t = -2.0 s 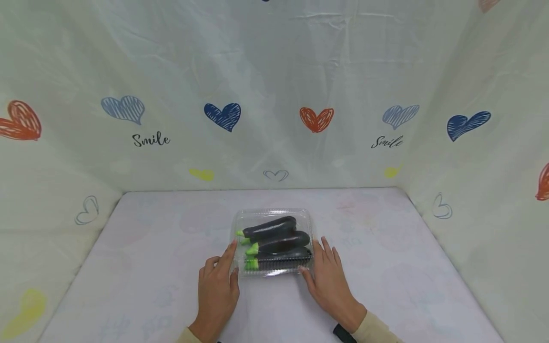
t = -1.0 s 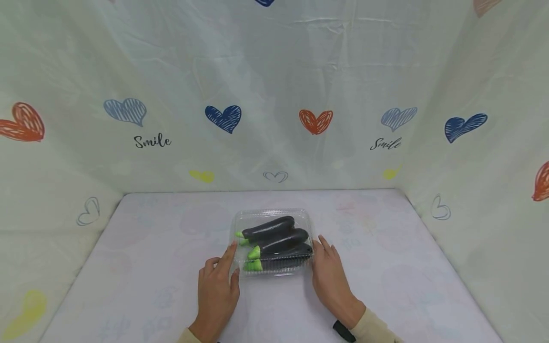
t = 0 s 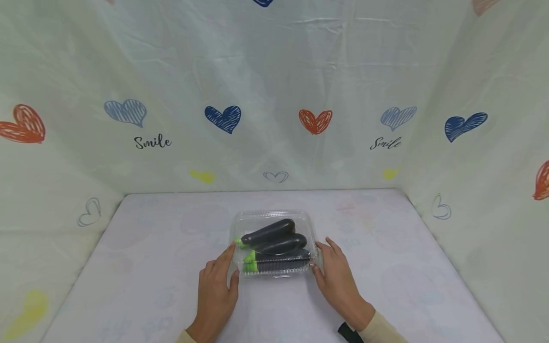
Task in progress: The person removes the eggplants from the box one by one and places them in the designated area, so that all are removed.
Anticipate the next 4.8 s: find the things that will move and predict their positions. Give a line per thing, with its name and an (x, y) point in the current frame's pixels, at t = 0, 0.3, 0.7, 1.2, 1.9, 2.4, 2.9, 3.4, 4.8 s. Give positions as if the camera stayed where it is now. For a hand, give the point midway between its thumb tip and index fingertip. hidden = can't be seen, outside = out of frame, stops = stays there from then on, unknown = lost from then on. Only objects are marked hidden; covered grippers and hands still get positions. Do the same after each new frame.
right hand: (313, 256) (313, 254) (313, 248) (315, 241) (314, 219) (312, 211) (309, 211) (308, 213) (301, 226)

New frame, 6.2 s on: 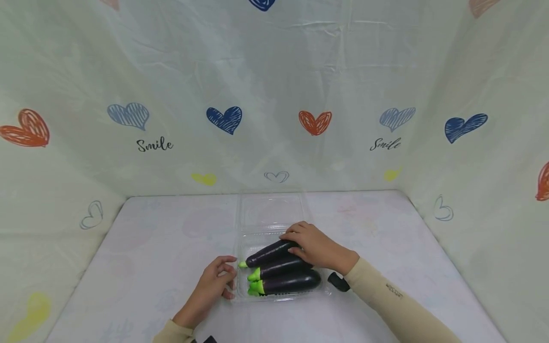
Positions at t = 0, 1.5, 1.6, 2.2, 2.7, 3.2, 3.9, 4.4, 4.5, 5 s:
dark purple eggplant: (273, 251) (295, 233) (298, 232) (318, 224) (335, 217) (338, 214) (337, 211) (335, 206) stops
right hand: (282, 247) (307, 233) (309, 232) (331, 225) (348, 219) (350, 215) (348, 212) (345, 207) stops

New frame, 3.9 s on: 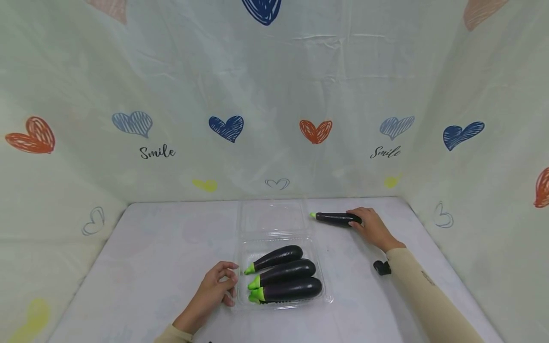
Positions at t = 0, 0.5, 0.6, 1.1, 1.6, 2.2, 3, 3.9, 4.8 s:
right hand: (348, 219) (346, 215) (346, 214) (347, 213) (345, 215) (326, 227) (297, 263) (294, 271) (298, 264)

